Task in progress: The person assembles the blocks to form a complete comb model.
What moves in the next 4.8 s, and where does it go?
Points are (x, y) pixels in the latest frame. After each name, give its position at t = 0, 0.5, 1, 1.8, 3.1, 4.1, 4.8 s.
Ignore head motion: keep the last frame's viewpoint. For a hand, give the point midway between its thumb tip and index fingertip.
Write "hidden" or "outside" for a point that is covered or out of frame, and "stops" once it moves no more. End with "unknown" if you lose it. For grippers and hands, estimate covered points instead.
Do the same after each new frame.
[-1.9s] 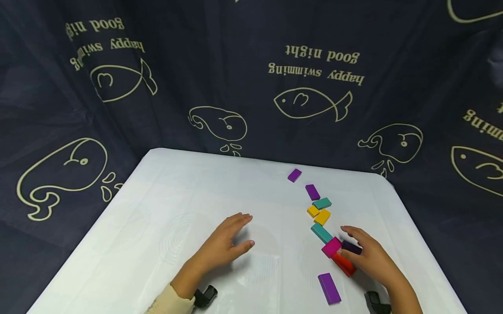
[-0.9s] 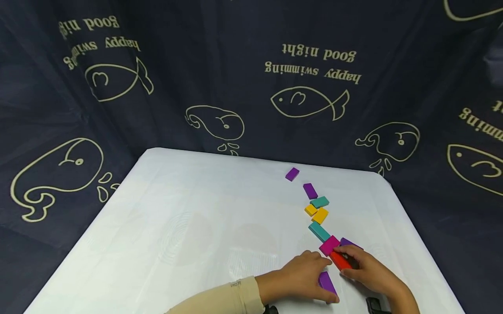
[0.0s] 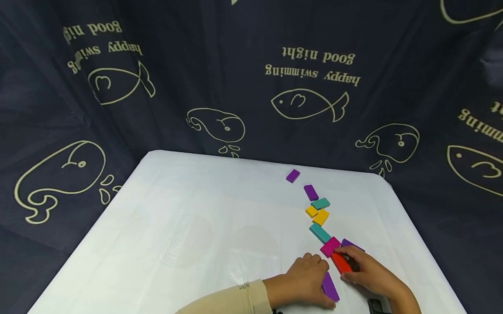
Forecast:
purple rectangular block: (329, 287) (322, 280) (295, 246) (249, 194) (245, 189) stops
red rectangular block: (341, 263) (342, 266) (343, 267) (342, 266) (341, 265) (310, 234) (273, 204)
left hand: (332, 293) (326, 285) (298, 248) (250, 193) (244, 189) stops
right hand: (339, 266) (341, 268) (342, 269) (343, 269) (341, 269) (309, 235) (272, 205)

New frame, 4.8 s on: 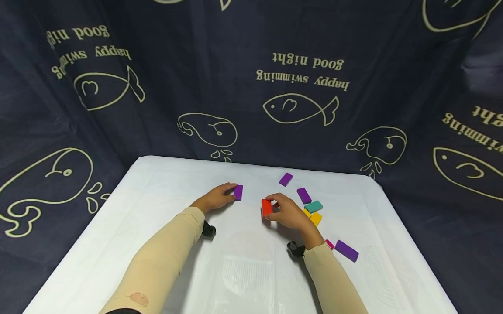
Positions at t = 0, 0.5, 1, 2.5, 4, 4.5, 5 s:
red rectangular block: (266, 208) (249, 205) (238, 207) stops
left hand: (235, 191) (236, 191) (236, 191) (235, 191) (233, 203) stops
right hand: (266, 209) (248, 205) (238, 208) (238, 207) (245, 208) (284, 218) (320, 237)

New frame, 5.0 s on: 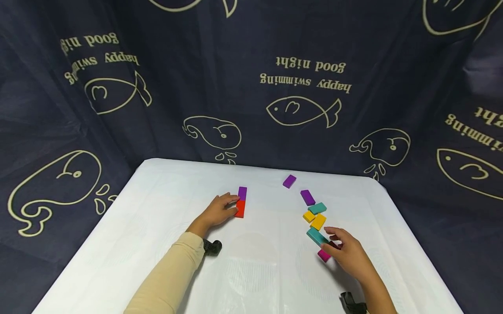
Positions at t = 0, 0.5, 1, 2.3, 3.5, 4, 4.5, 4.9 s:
magenta rectangular block: (325, 254) (325, 254) (327, 251) (327, 251) (328, 250) (328, 248) (311, 239) (296, 232)
right hand: (324, 238) (332, 244) (331, 248) (328, 253) (328, 252) (328, 249) (312, 240) (296, 234)

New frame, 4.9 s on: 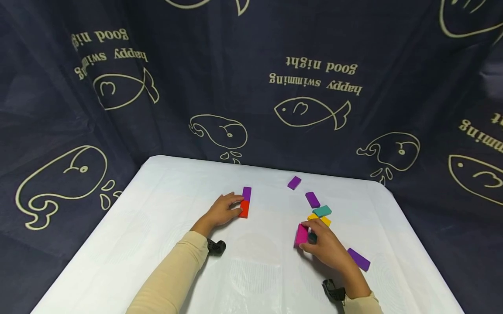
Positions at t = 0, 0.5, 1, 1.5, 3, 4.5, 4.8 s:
magenta rectangular block: (302, 235) (280, 227) (260, 224) (248, 223) (241, 224) stops
left hand: (242, 205) (243, 205) (242, 205) (242, 205) (242, 205) (241, 215) (241, 215)
right hand: (301, 236) (280, 228) (259, 226) (247, 224) (241, 228) (243, 225) (251, 222)

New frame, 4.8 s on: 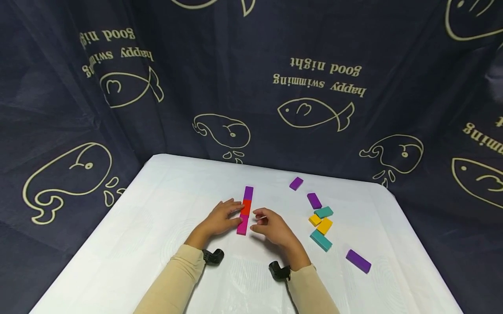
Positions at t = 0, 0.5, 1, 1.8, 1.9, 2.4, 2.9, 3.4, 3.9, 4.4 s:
right hand: (253, 221) (295, 215) (318, 217) (316, 221) (316, 222) (316, 221) (315, 221) (314, 221) (314, 221) (310, 222)

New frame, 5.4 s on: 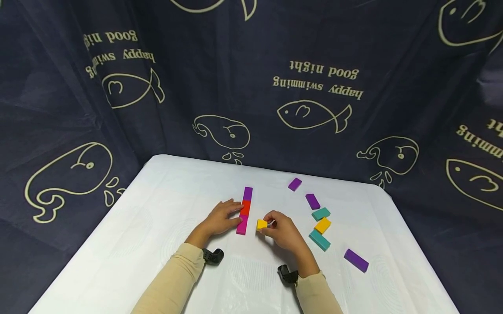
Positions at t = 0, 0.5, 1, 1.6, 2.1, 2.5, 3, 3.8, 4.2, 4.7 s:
small yellow block: (262, 224) (248, 231) (240, 237) stops
right hand: (263, 228) (248, 235) (240, 242) (240, 240) (240, 241) (242, 241) (244, 239) (303, 229) (319, 235) (318, 240)

